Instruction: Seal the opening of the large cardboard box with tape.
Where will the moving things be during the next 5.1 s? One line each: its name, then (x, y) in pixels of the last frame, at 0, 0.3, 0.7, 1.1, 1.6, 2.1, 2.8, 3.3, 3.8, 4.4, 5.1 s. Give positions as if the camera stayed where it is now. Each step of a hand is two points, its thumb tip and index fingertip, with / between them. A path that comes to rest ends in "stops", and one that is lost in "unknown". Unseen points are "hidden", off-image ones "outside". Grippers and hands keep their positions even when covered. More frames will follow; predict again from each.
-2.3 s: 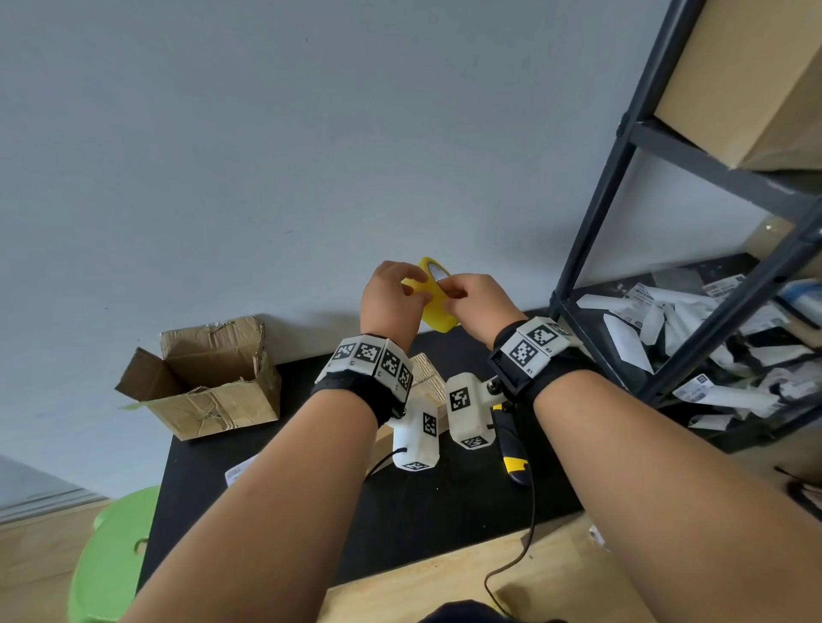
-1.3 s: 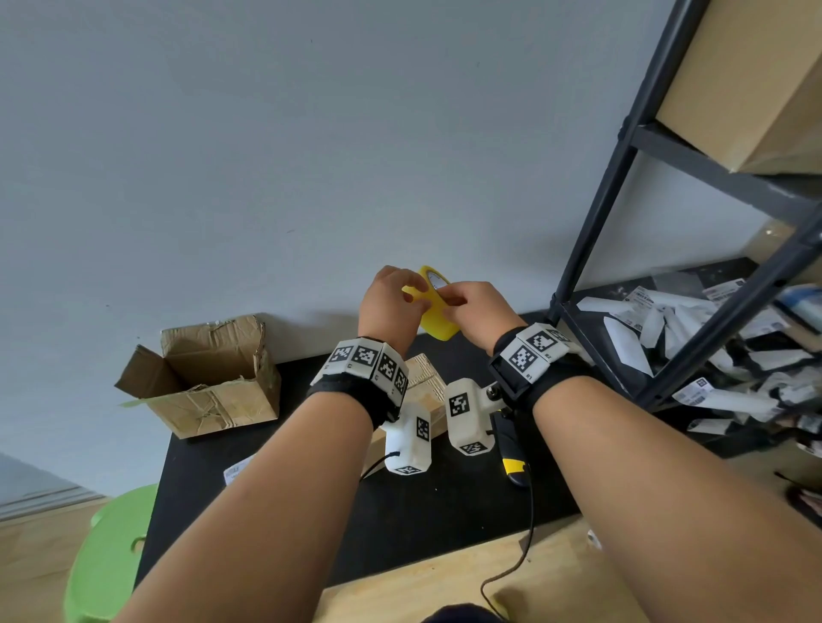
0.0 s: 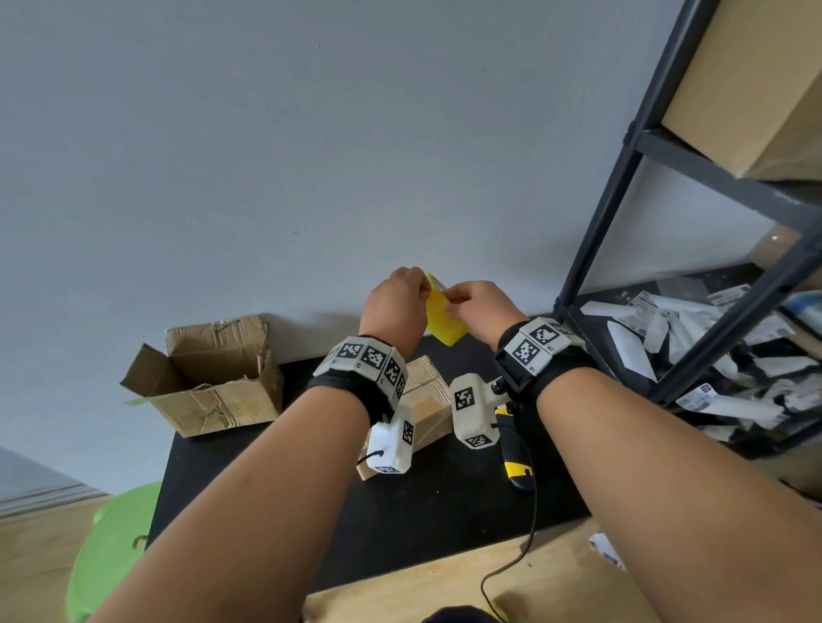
yellow tape roll: (442, 312) (447, 320) (446, 324) (445, 325) (449, 343) (472, 365) (482, 411) (479, 438) (461, 423) (463, 424) (462, 417)
left hand: (421, 285)/(422, 289) (418, 291)/(422, 292) (421, 293)/(419, 282) (411, 295)/(416, 283) (408, 307)/(412, 296) (408, 311)/(408, 299) (405, 328)/(406, 315) (411, 337)/(411, 324) (415, 335)/(418, 325) (424, 352)/(417, 358) (420, 357)/(414, 360)
right hand: (451, 310)/(434, 301) (444, 302)/(442, 310) (448, 286)/(457, 313) (444, 287)/(452, 305) (437, 304)/(463, 330) (454, 339)/(481, 359) (474, 370)/(495, 397) (468, 400)/(488, 419) (463, 394)/(473, 415) (462, 390)/(477, 413) (458, 388)/(473, 408)

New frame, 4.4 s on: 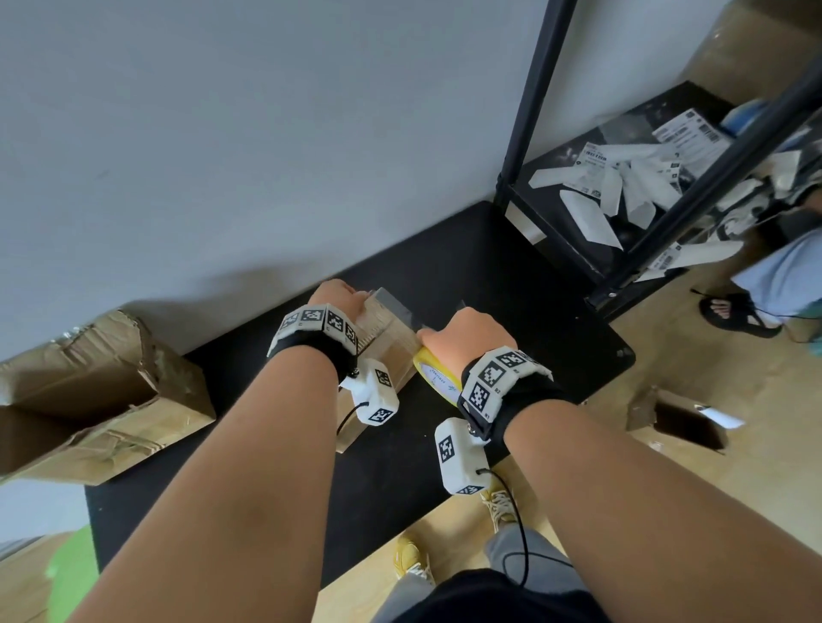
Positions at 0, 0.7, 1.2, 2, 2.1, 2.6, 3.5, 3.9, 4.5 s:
yellow tape roll: (439, 372) (435, 363) (413, 329) (397, 335) (400, 333) (420, 333) stops
closed cardboard box: (381, 355) (381, 355) (360, 369) (347, 382) (348, 381) (341, 387) (341, 392) (359, 383) (355, 383)
black and yellow utility knife: (504, 385) (504, 385) (504, 385) (504, 385) (504, 385) (504, 385) (475, 303) (462, 374) (460, 396)
left hand: (364, 290)/(358, 298) (362, 300)/(355, 303) (328, 323)/(310, 316) (352, 322)/(337, 327) (354, 323)/(337, 327) (380, 323)/(332, 322) (382, 325)/(334, 323) (364, 328)/(338, 326) (365, 332)/(336, 319)
right hand: (425, 327)/(449, 349) (419, 326)/(443, 344) (395, 302)/(406, 311) (386, 316)/(398, 321) (384, 316)/(395, 315) (465, 311)/(462, 300) (469, 308)/(460, 306) (426, 336)/(411, 302) (418, 356)/(400, 319)

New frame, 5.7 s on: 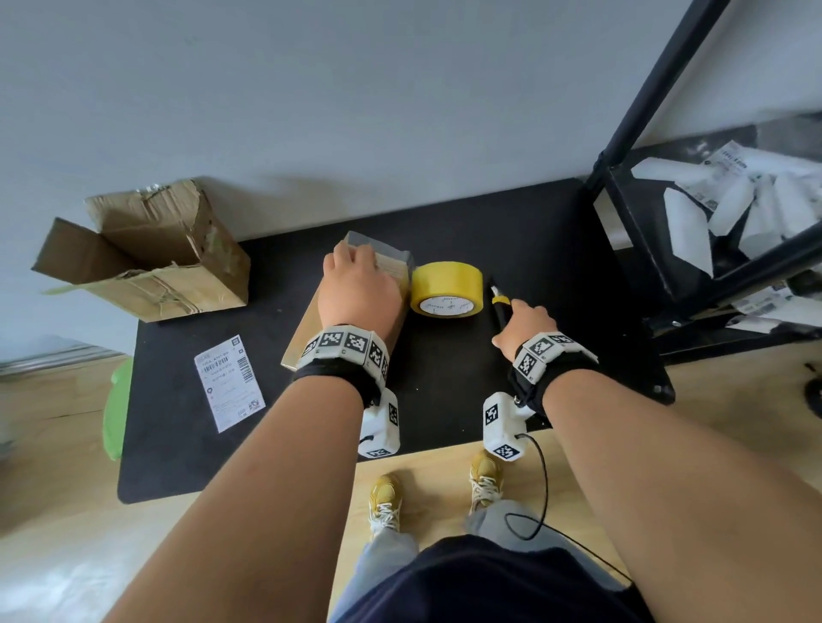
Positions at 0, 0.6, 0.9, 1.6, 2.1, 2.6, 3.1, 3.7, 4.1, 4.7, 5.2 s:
yellow tape roll: (447, 289) (443, 291) (460, 273) (535, 273) (536, 281) stops
closed cardboard box: (349, 315) (343, 315) (346, 314) (348, 314) (374, 317) (371, 330) (371, 332) (371, 332) (376, 333) (376, 338) (374, 340)
black and yellow utility knife: (503, 315) (500, 342) stops
left hand: (375, 270)/(366, 251) (406, 263)/(367, 248) (405, 270)/(369, 250) (402, 256)/(371, 254) (353, 278)/(338, 265) (347, 291)/(354, 276) (347, 294)/(360, 293) (344, 297)/(347, 279) (347, 263)/(342, 280) (343, 270)/(347, 272) (364, 285)/(355, 275)
right hand: (497, 335)/(513, 313) (437, 283)/(440, 260) (468, 277)/(463, 262) (512, 294)/(515, 287) (411, 270)/(412, 266) (402, 277)/(408, 284) (405, 276)/(395, 269) (399, 278)/(396, 267) (391, 258)/(398, 273) (420, 272)/(425, 273) (392, 265)/(385, 257)

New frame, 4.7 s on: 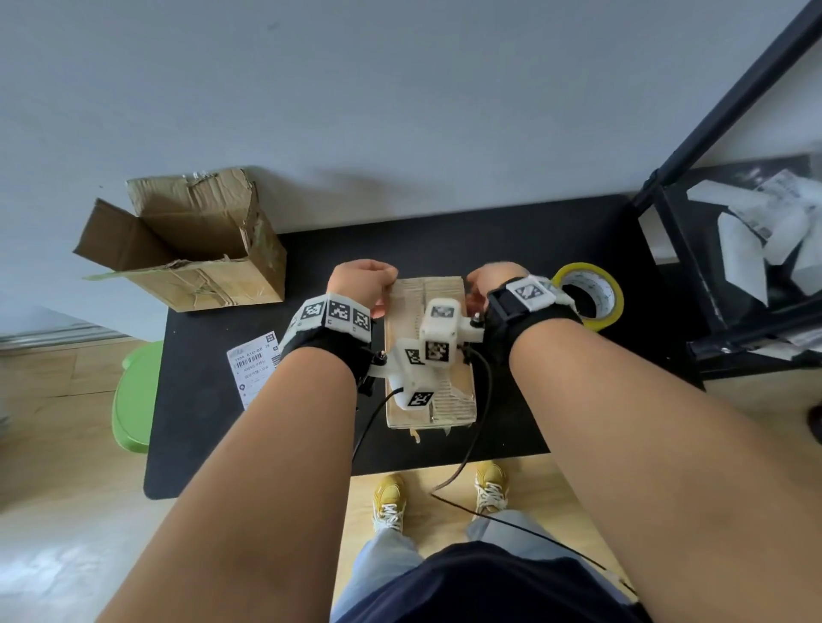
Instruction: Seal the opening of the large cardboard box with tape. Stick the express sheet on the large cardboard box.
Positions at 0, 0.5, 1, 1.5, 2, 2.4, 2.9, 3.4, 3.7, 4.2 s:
closed cardboard box: (426, 347) (430, 348) (430, 348) (430, 350) (413, 316) (411, 304) (416, 295) (422, 275) (423, 285) (423, 285)
left hand: (395, 274)/(399, 276) (419, 292)/(407, 280) (414, 293)/(417, 279) (413, 293)/(408, 277) (380, 299)/(353, 274) (357, 307)/(350, 292) (362, 278)/(350, 293) (374, 284)/(360, 239) (398, 299)/(377, 259) (251, 381)/(258, 352)
right hand: (471, 281)/(472, 281) (450, 273)/(442, 265) (443, 285)/(442, 281) (441, 286)/(438, 288) (463, 281)/(475, 308) (482, 288)/(487, 297) (466, 275)/(477, 291) (476, 243)/(482, 274) (478, 280)/(490, 317) (353, 305)/(350, 296)

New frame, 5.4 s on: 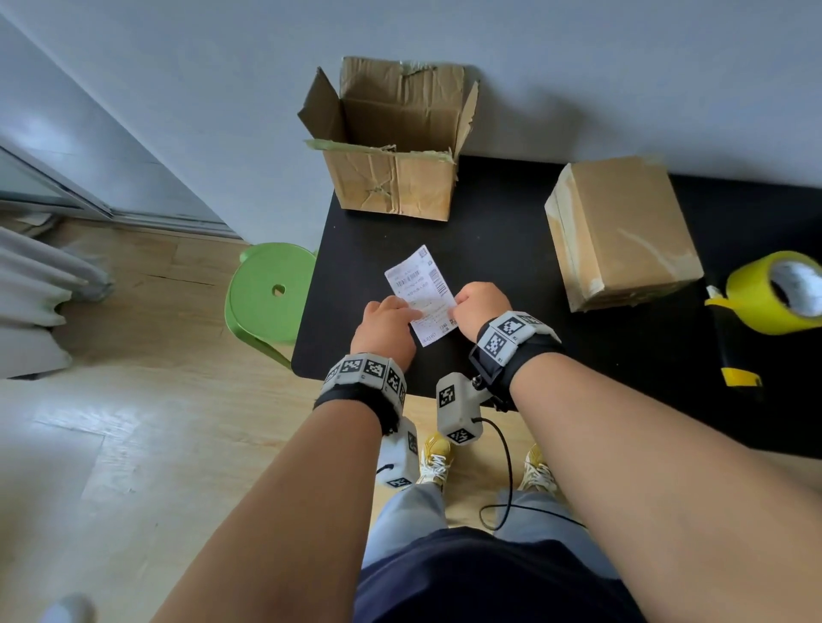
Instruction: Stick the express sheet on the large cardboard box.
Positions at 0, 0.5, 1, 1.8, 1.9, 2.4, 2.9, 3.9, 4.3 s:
white shipping label: (421, 295) (506, 213) (632, 146) (646, 224) (644, 228) (640, 231) (644, 230) (650, 228) (656, 223)
left hand: (399, 329)/(421, 307) (494, 250)/(481, 229) (597, 178)/(576, 146) (637, 271)/(654, 251) (639, 278)/(651, 258) (636, 277)/(645, 259) (652, 271)/(650, 260) (676, 270)/(672, 269) (670, 254)/(669, 254)
right hand: (457, 306)/(457, 311) (542, 246)/(538, 245) (677, 207)/(664, 215) (687, 275)/(676, 280) (681, 281)/(676, 288) (670, 278)/(669, 288) (671, 283)/(671, 286) (670, 278)/(668, 281) (684, 275)/(673, 274)

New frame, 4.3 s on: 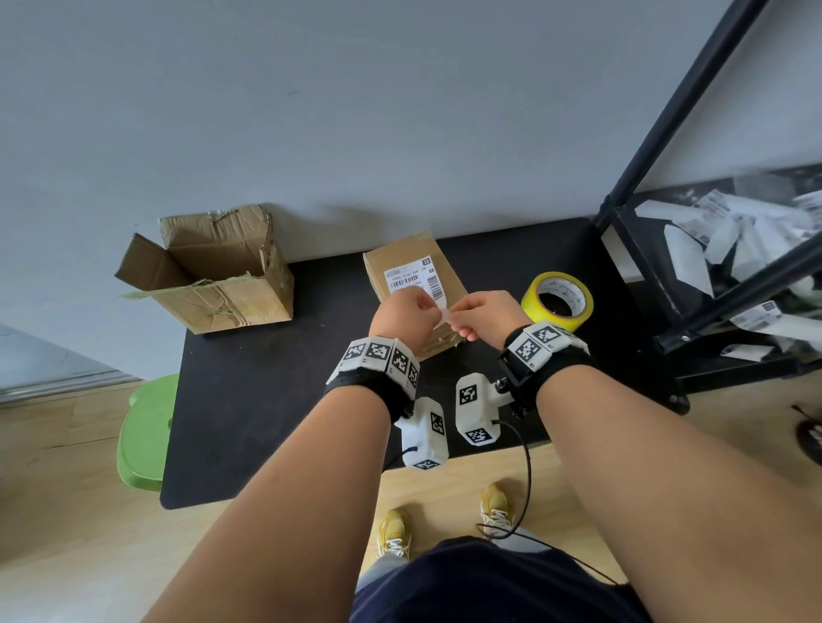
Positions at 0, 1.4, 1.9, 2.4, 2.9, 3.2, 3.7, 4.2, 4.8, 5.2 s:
white shipping label: (416, 286) (416, 225) (436, 233) (456, 229) (436, 228) (423, 245) (419, 277) (419, 276) (421, 279) (424, 282)
white label backing paper: hidden (538, 268) (498, 305) (498, 305) (498, 305) hidden hidden hidden hidden hidden
left hand: (433, 306)/(436, 305) (380, 236)/(386, 238) (397, 229)/(397, 232) (435, 250)/(428, 253) (406, 244)/(408, 255) (406, 267)/(406, 278) (409, 297)/(408, 305) (409, 298)/(403, 310) (420, 311)/(397, 288) (414, 311)/(399, 285)
right hand: (452, 317)/(447, 319) (564, 293)/(597, 308) (500, 264)/(503, 277) (461, 253)/(463, 265) (463, 250)/(456, 250) (448, 268)/(449, 260) (444, 287)/(446, 265) (449, 285)/(449, 265) (438, 303)/(452, 277) (454, 305)/(455, 289)

